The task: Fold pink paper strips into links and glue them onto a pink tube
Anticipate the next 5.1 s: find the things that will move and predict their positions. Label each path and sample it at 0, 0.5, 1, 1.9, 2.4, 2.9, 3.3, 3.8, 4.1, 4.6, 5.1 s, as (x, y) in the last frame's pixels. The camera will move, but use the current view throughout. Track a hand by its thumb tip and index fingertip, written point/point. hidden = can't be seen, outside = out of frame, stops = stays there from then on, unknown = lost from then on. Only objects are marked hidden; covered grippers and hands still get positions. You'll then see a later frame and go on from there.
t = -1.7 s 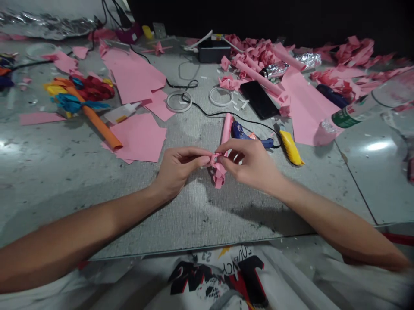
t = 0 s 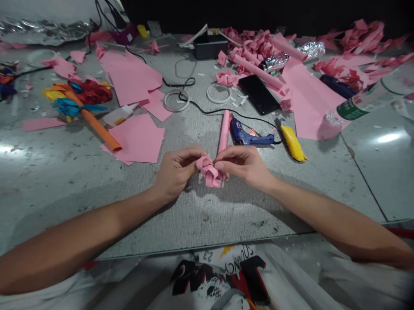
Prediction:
pink paper tube with chain links: (222, 146) (220, 147) (217, 149) (220, 146) (219, 145) (222, 144) (222, 145) (221, 144) (215, 142) (209, 151) (210, 135)
left hand: (213, 160)/(210, 162) (206, 153)/(203, 150) (208, 154)/(205, 152) (206, 158)/(206, 150) (208, 162)/(203, 147) (211, 170)/(209, 160) (213, 176)/(212, 158) (213, 170)/(213, 155) (199, 153)/(200, 139) (134, 178)/(128, 169) (142, 148)/(138, 141)
right hand: (213, 166)/(216, 167) (209, 173)/(211, 162) (244, 158)/(239, 154) (215, 164)/(219, 163) (214, 170)/(218, 170) (220, 164)/(213, 167) (221, 162)/(216, 169) (220, 157)/(216, 160) (223, 165)/(202, 151) (217, 147)/(203, 141) (230, 136)/(228, 128)

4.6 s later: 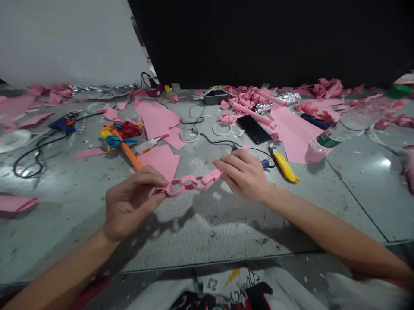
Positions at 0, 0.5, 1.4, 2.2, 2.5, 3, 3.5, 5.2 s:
pink paper tube with chain links: (217, 173) (217, 162) (232, 162) (227, 158) (224, 159) (224, 170) (222, 175) (230, 168)
left hand: (167, 191)/(167, 184) (168, 171)/(164, 166) (190, 169)/(185, 170) (189, 165)/(186, 160) (187, 165)/(188, 161) (207, 179)/(209, 176) (209, 173)/(205, 179) unknown
right hand: (222, 170)/(212, 166) (232, 162)/(230, 156) (249, 160)/(242, 156) (246, 156)/(239, 152) (242, 156)/(235, 152) (242, 167)/(233, 160) (241, 177)/(232, 167) (248, 171)/(237, 160)

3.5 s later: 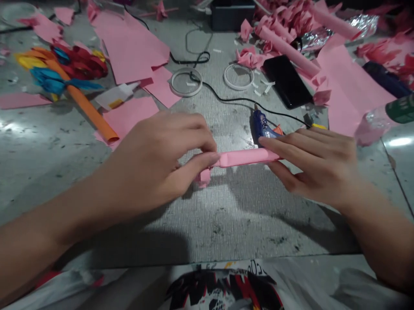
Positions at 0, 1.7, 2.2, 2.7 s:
pink paper tube with chain links: (241, 158) (251, 145) (254, 142) (256, 135)
right hand: (267, 161)/(258, 144) (278, 151)/(270, 134) (281, 146)/(272, 130) (284, 144)/(278, 128)

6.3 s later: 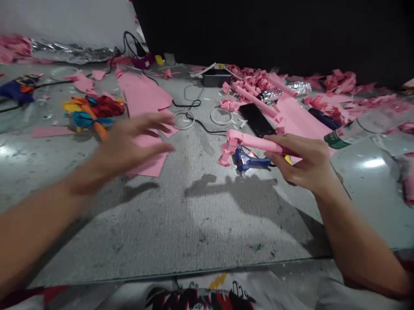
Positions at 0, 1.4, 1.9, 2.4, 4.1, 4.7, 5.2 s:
pink paper tube with chain links: (254, 142) (233, 173) (217, 176) (216, 176) (217, 178) (226, 178) (232, 178)
left hand: (188, 157)/(187, 122) (188, 181)/(188, 180) (172, 189)/(177, 185) (170, 186)/(174, 186) (167, 185)/(174, 185) (189, 187)/(189, 176) (175, 186)/(178, 183)
right hand: (267, 152)/(262, 142) (250, 173)/(243, 161) (197, 183)/(196, 184) (193, 178)/(193, 182) (253, 168)/(245, 157) (223, 182)/(221, 179) (240, 179)/(235, 180)

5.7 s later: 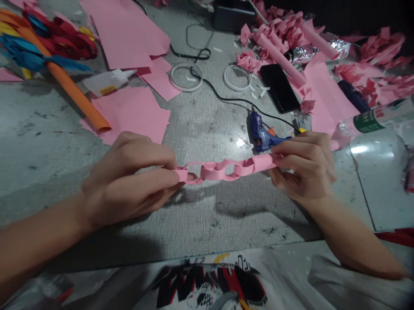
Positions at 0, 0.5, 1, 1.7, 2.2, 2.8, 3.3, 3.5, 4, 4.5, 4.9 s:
pink paper tube with chain links: (260, 162) (262, 159) (243, 132) (242, 80) stops
small pink paper sheet: (137, 113) (137, 113) (137, 113) (137, 113) (136, 117) (126, 107) (183, 122) (242, 121) (238, 142) (244, 156) (245, 162)
right hand: (265, 162)/(271, 170) (269, 157)/(275, 162) (251, 132)/(249, 128) (251, 122)/(252, 131) (242, 132)/(240, 141) (240, 139)/(237, 148) (233, 144)/(222, 135) (245, 136)/(226, 135) (248, 142)/(249, 157) (241, 154)/(241, 165) (244, 159)/(228, 156)

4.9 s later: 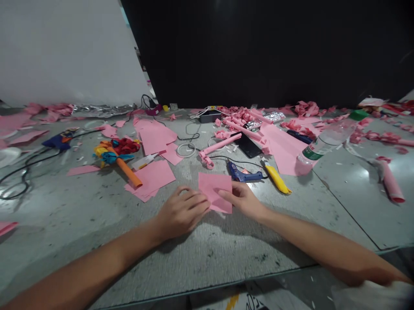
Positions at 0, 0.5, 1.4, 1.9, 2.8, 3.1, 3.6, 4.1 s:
small pink paper sheet: (215, 192) (213, 197) (208, 215) (208, 214) (208, 213) (208, 217) (211, 220) (208, 216)
left hand: (206, 207)/(210, 207) (209, 208)/(211, 209) (210, 202)/(211, 210) (210, 202)/(211, 212) (209, 200)/(212, 211) (209, 202)/(211, 212) (211, 206)/(215, 212) (208, 200)/(210, 212)
right hand: (219, 192)/(214, 193) (215, 203)/(210, 196) (211, 210)/(206, 212) (209, 210)/(208, 214) (208, 209)/(208, 214) (210, 211)/(207, 212) (215, 202)/(225, 217) (213, 205)/(229, 220)

